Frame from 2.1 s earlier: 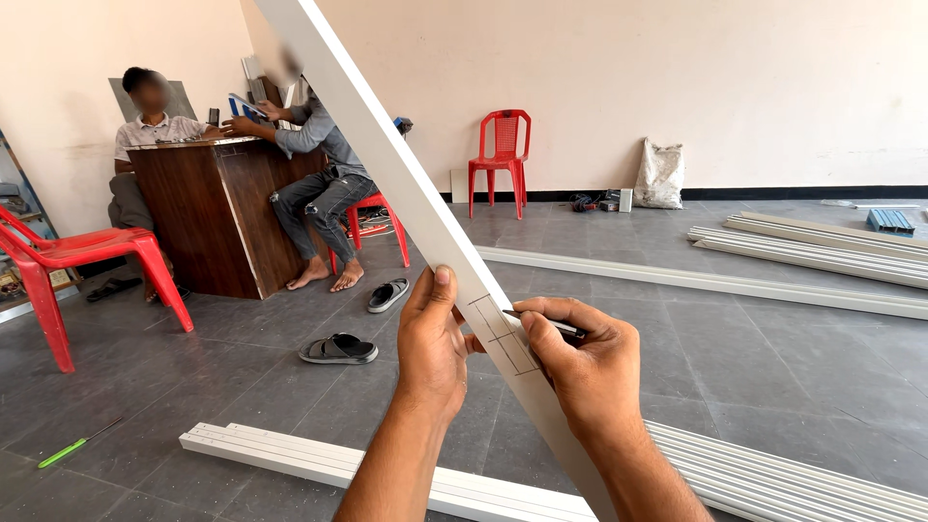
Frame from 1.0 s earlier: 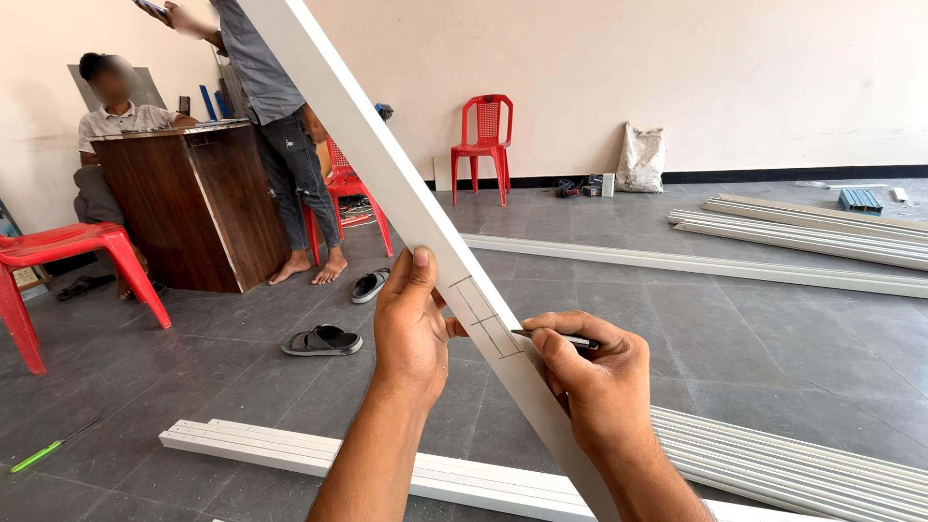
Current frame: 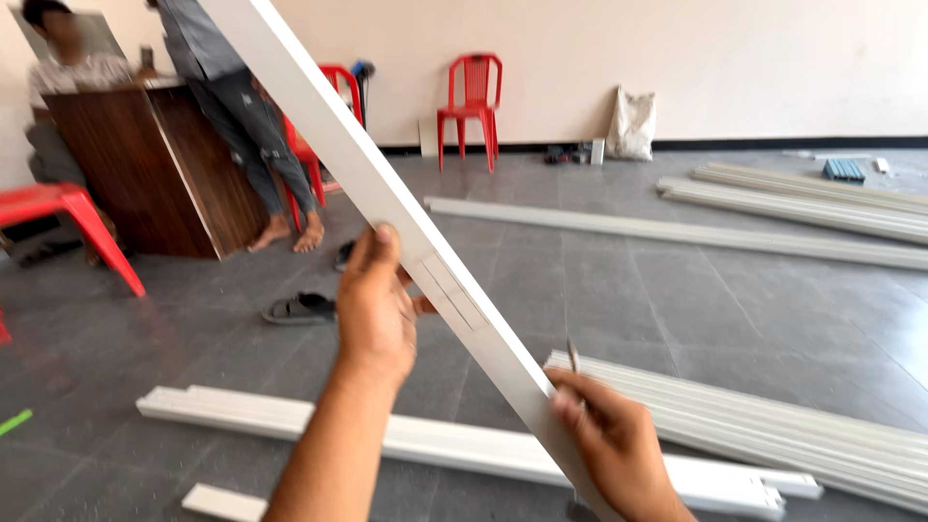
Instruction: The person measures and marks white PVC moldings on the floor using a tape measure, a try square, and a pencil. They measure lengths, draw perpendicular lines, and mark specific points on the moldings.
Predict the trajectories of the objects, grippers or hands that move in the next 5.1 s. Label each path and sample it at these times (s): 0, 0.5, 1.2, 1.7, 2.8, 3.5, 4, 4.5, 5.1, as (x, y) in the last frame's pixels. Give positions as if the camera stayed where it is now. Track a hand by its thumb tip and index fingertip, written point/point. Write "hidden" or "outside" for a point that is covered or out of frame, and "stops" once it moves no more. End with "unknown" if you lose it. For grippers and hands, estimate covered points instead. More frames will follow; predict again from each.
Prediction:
white PVC molding with pencil marks: (452, 294) (505, 418) (512, 488) (509, 486) hidden hidden hidden hidden hidden
white PVC molding with pencil marks: (229, 505) (229, 505) (229, 505) (548, 447) (473, 156) (410, 176) (398, 174) stops
dark pencil: (573, 358) (608, 418) hidden hidden (546, 194) (467, 116) (452, 106) (446, 109) (446, 119)
left hand: (376, 221)/(403, 204) (403, 399)/(411, 396) (475, 517)/(469, 495) outside/(485, 516) (505, 251)/(452, 217) (379, 67)/(390, 80) (363, 70)/(373, 92) stops
right hand: (548, 399)/(543, 373) (604, 462)/(602, 438) outside/(620, 508) (627, 510)/(633, 480) (580, 176)/(559, 181) (462, 112)/(458, 105) (433, 103)/(428, 96) (423, 107)/(420, 101) (423, 117)/(421, 110)

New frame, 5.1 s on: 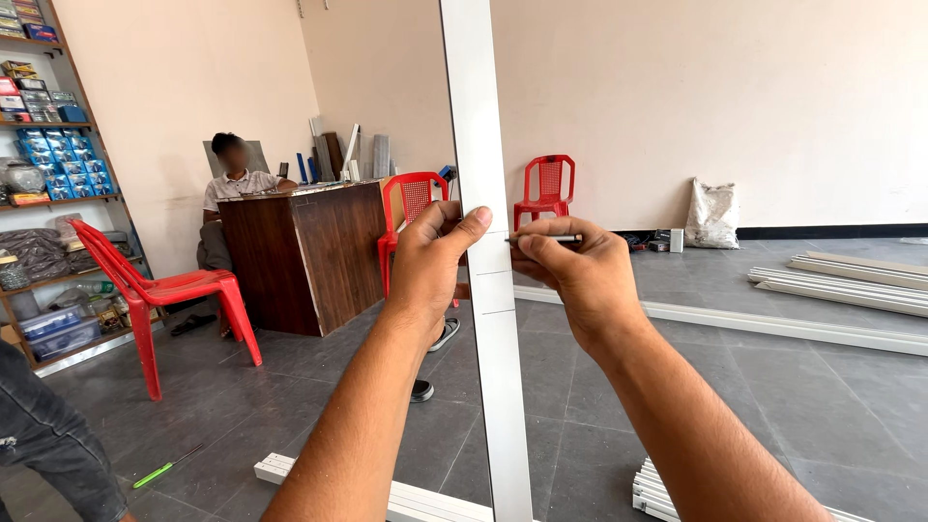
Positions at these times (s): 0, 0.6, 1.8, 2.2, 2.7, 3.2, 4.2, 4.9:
dark pencil: (548, 238) (553, 237) (553, 290) (553, 303) (552, 298) (573, 278) (543, 245) (534, 239)
right hand: (529, 237)/(527, 231) (532, 240)/(528, 235) (532, 293)/(531, 286) (532, 303)/(530, 296) (532, 303)/(530, 298) (559, 268)/(543, 274) (534, 242)/(526, 246) (538, 233)/(527, 244)

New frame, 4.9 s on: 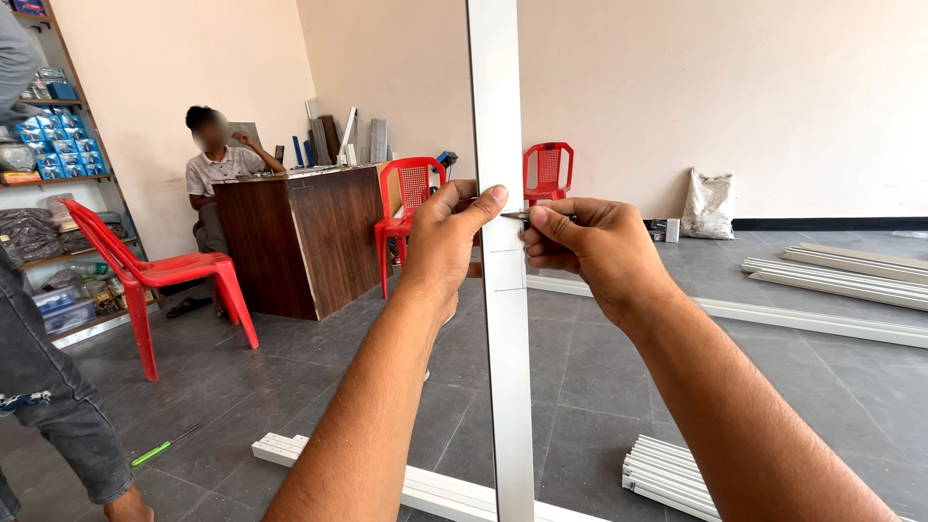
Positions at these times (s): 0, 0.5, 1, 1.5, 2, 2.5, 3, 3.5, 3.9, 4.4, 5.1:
white PVC molding with pencil marks: (503, 251) (504, 253) (501, 249) (499, 248) (495, 248) (490, 248) (457, 244) (475, 431) (504, 512) (512, 521) outside
dark pencil: (536, 216) (537, 217) (534, 213) (522, 241) (520, 276) (556, 293) (541, 276) (506, 400) (536, 484) (530, 500) (526, 500)
left hand: (499, 187)/(498, 197) (501, 187)/(500, 197) (495, 187)/(496, 195) (492, 186)/(494, 195) (488, 185)/(491, 196) (482, 185)/(489, 192) (424, 180)/(442, 183) (421, 397)/(437, 375) (458, 480)/(476, 470) (465, 496)/(482, 491) (462, 496)/(482, 493)
right hand: (540, 210)/(530, 221) (539, 207)/(529, 217) (535, 211)/(527, 221) (534, 240)/(526, 250) (530, 271)/(522, 276) (565, 299)/(553, 306) (552, 286)/(547, 286) (497, 403)/(487, 398) (520, 485)/(510, 483) (517, 504)/(513, 499) (511, 504)/(508, 500)

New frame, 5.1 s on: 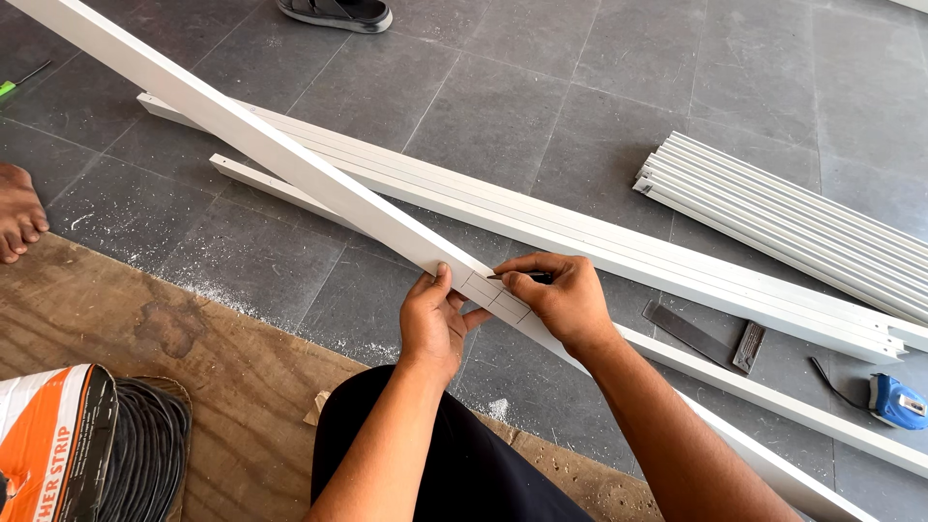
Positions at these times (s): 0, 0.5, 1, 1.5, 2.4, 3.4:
dark pencil: (525, 277) (524, 277) (524, 277) (526, 273) (553, 294) (552, 294)
right hand: (504, 281)/(501, 274) (505, 281)/(500, 273) (506, 279)/(500, 272) (509, 276)/(502, 270) (538, 299)/(530, 295) (538, 299)/(529, 294)

